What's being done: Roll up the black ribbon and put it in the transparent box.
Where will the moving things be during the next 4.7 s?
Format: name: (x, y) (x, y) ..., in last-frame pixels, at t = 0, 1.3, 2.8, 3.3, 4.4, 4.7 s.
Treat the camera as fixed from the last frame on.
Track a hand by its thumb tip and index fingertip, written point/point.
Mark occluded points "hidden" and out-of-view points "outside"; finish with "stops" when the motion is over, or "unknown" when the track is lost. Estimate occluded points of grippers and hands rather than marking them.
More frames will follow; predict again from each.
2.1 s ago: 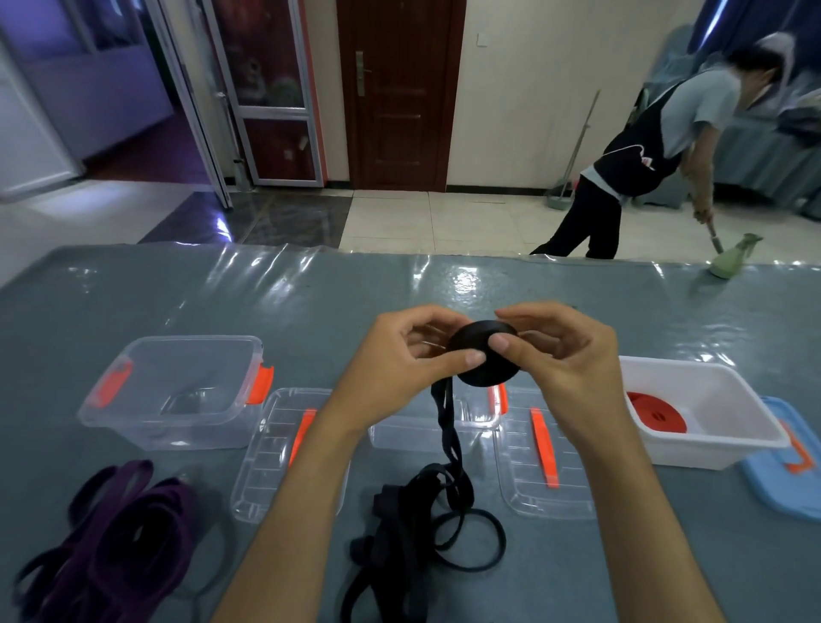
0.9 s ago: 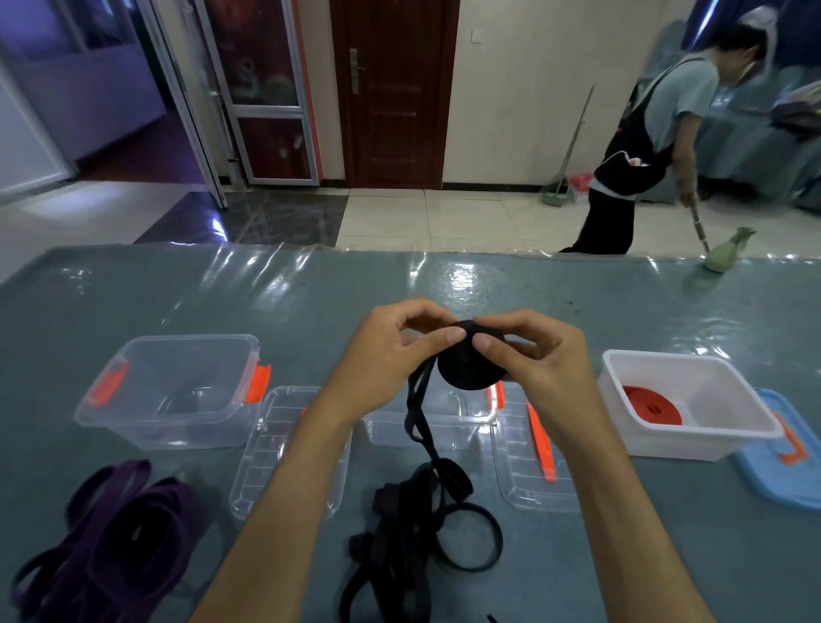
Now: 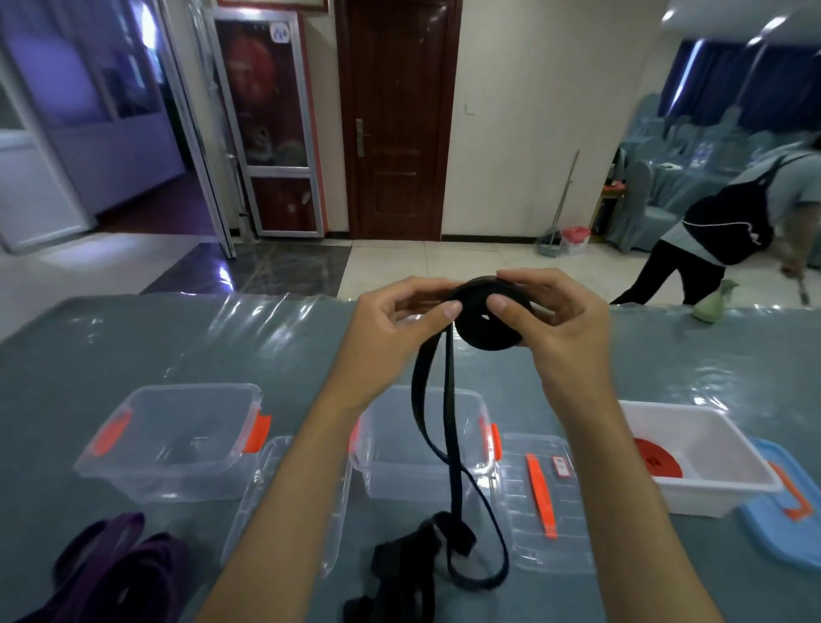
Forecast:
narrow black ribbon: (488, 315) (474, 331) (486, 350) (464, 362) (463, 375) (470, 379)
left hand: (451, 307)/(455, 284) (457, 312)/(447, 298) (456, 349)/(457, 319) (444, 348)/(434, 324) (439, 353)/(428, 336) (439, 364)/(435, 339)
right hand: (493, 300)/(501, 273) (485, 315)/(487, 297) (505, 346)/(512, 331) (482, 350)/(495, 334) (490, 365)/(504, 350) (491, 370)/(515, 366)

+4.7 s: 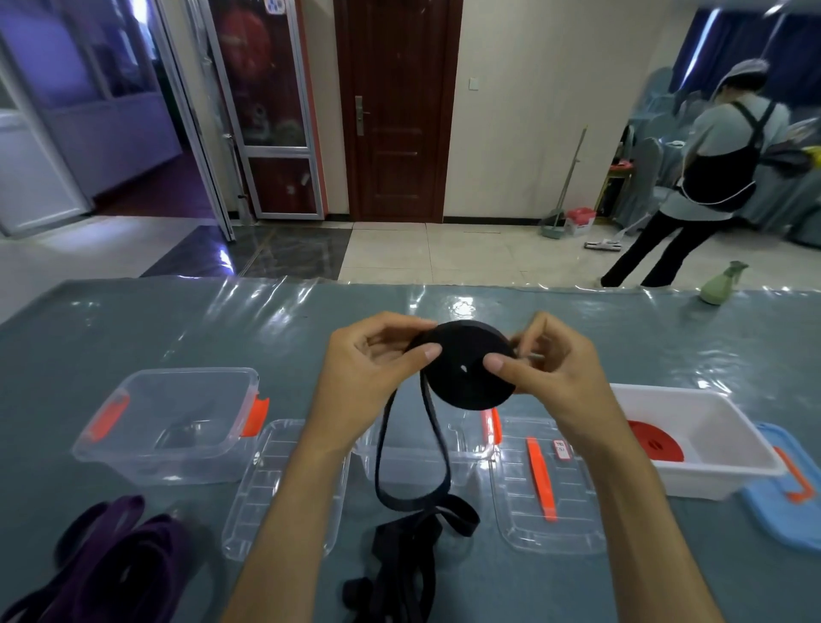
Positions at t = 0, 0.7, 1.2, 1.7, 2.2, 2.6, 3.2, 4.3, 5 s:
narrow black ribbon: (468, 365) (461, 386) (470, 381) (455, 378) (451, 399) (464, 394) (468, 386) (465, 387) (435, 386)
left hand: (436, 349)/(432, 323) (443, 357)/(445, 332) (444, 368)/(435, 342) (423, 371)/(427, 336) (421, 377)/(421, 352) (430, 380)/(430, 351) (431, 383)/(432, 339) (418, 382)/(410, 367) (412, 389)/(403, 375)
right hand: (490, 356)/(516, 352) (477, 370)/(502, 357) (496, 360)/(505, 339) (474, 366)/(487, 352) (466, 384)/(471, 350) (475, 377)/(481, 340) (478, 365)/(486, 342) (474, 363)/(483, 344) (456, 384)/(453, 370)

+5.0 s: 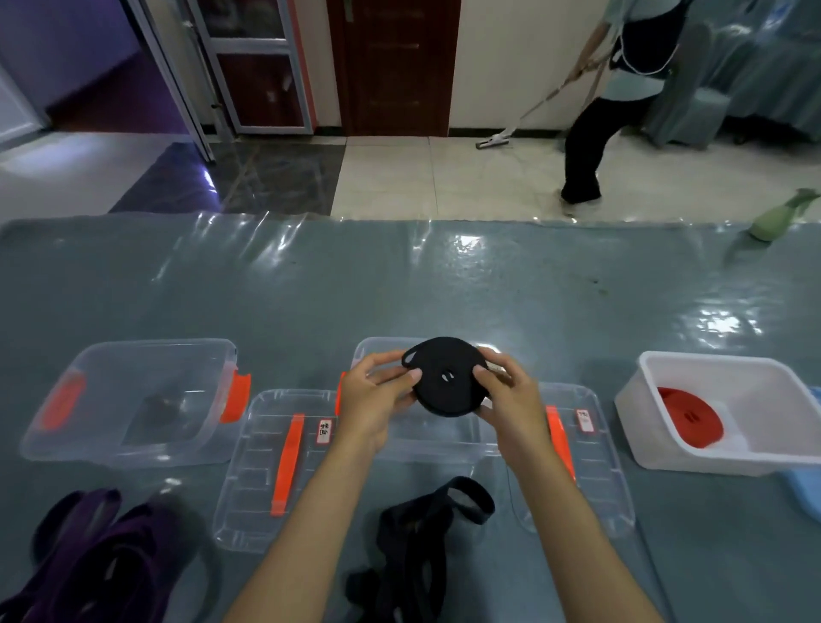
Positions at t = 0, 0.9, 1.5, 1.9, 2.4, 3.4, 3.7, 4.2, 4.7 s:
narrow black ribbon: (448, 376) (423, 412) (438, 422) stops
wide black ribbon: (414, 546) (414, 546) (414, 546) (412, 571) (413, 564) (430, 576) (424, 578) (433, 541) (448, 533)
left hand: (419, 378)/(408, 360) (405, 404)/(403, 395) (412, 401)/(420, 391) (423, 538)/(413, 507) (422, 547)/(415, 527) (467, 463)/(457, 418) (508, 459)/(501, 411) (501, 473)/(480, 396) (511, 478)/(498, 442)
right hand: (475, 372)/(471, 356) (441, 409)/(446, 409) (468, 398)/(458, 388) (475, 522)/(484, 488) (480, 526)/(485, 508) (504, 446)/(521, 412) (478, 430)/(496, 388) (520, 418)/(543, 405) (505, 430)/(530, 428)

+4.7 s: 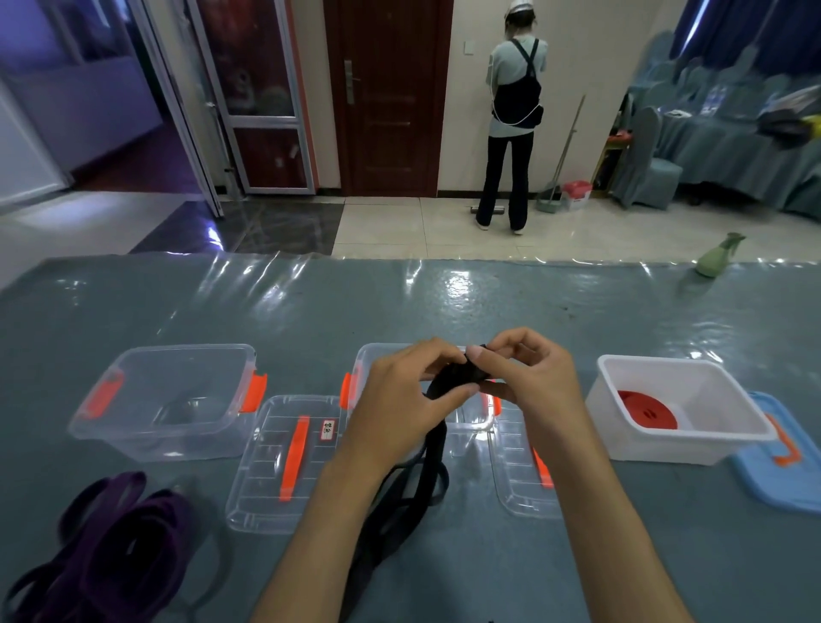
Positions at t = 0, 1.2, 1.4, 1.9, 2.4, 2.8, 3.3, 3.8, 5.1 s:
wide black ribbon: (434, 443) (444, 362) (444, 352) (450, 344) (429, 347) (461, 334) (459, 334) (459, 335) (460, 318)
left hand: (475, 385)/(466, 361) (458, 366)/(451, 337) (454, 358)/(448, 327) (452, 347)/(451, 321) (437, 339)/(432, 321) (458, 344)/(460, 321) (460, 344)/(458, 314) (457, 331)/(458, 312) (458, 338)/(444, 296)
right hand: (471, 352)/(487, 352) (472, 347)/(454, 361) (475, 338)/(465, 335) (471, 349)/(472, 346) (449, 359)/(460, 349) (478, 344)/(485, 339) (483, 338)/(487, 340) (483, 334)/(487, 321) (484, 325)/(496, 317)

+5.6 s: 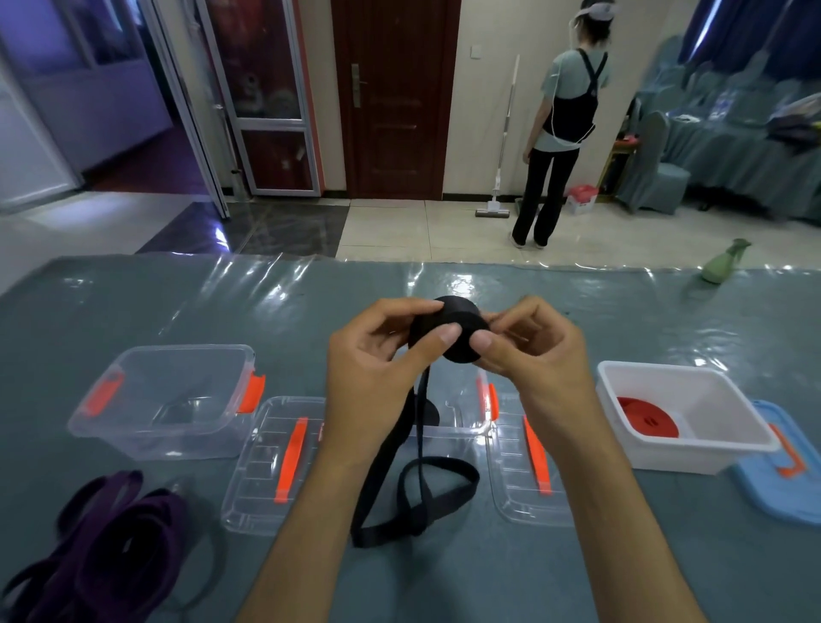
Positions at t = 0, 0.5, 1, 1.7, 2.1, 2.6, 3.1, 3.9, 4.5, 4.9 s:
wide black ribbon: (452, 329) (454, 312) (446, 325) (444, 325) (444, 317) (446, 289) (434, 298) (446, 301) (448, 324) (449, 323)
left hand: (448, 331)/(436, 306) (436, 331)/(433, 297) (433, 332)/(426, 305) (427, 324)/(423, 289) (426, 323)/(414, 291) (415, 313)/(411, 266) (409, 301)/(396, 265) (422, 308)/(415, 268) (420, 317)/(415, 289) (420, 324)/(420, 293)
right hand: (476, 338)/(491, 329) (472, 319)/(481, 302) (467, 324)/(488, 322) (462, 323)/(489, 329) (467, 322)/(488, 301) (478, 292)/(489, 274) (459, 296)/(488, 280) (479, 304)/(488, 271) (463, 317)/(486, 293) (468, 316)/(492, 295)

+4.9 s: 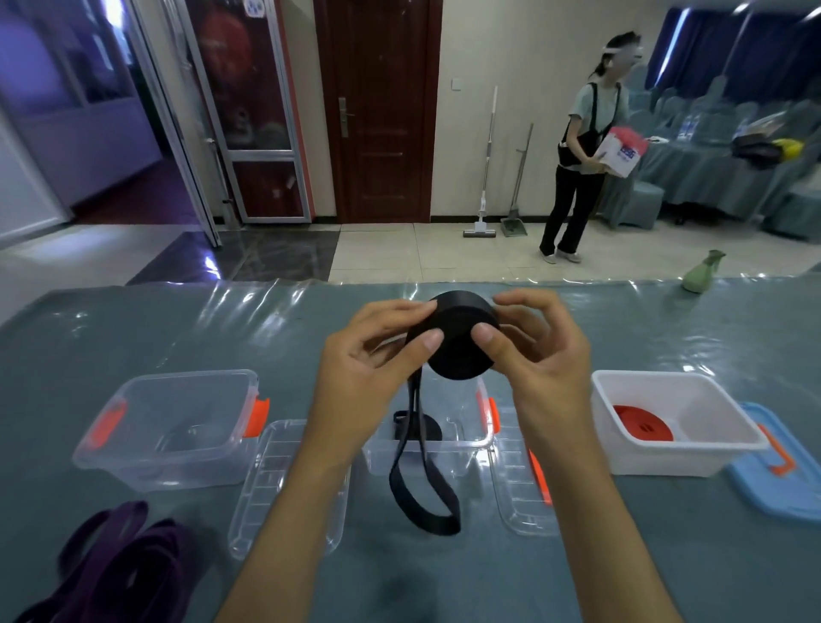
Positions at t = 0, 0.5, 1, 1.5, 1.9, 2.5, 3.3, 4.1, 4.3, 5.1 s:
wide black ribbon: (457, 335) (455, 356) (458, 352) (457, 342) (459, 353) (448, 360) (450, 365) (454, 370) (449, 375) (464, 361)
left hand: (430, 337)/(430, 309) (432, 349)/(436, 317) (440, 349)/(432, 328) (435, 356)/(433, 311) (432, 352)/(429, 321) (423, 362)/(423, 328) (424, 367)/(416, 336) (426, 364)/(428, 338) (430, 363)/(422, 344) (436, 369)/(432, 329)
right hand: (474, 328)/(495, 309) (476, 345)/(496, 349) (477, 340)/(499, 332) (483, 349)/(497, 341) (483, 351)/(498, 345) (475, 352)/(482, 341) (473, 359)/(489, 355) (476, 360)/(485, 337) (469, 367)/(488, 355) (488, 354)/(500, 343)

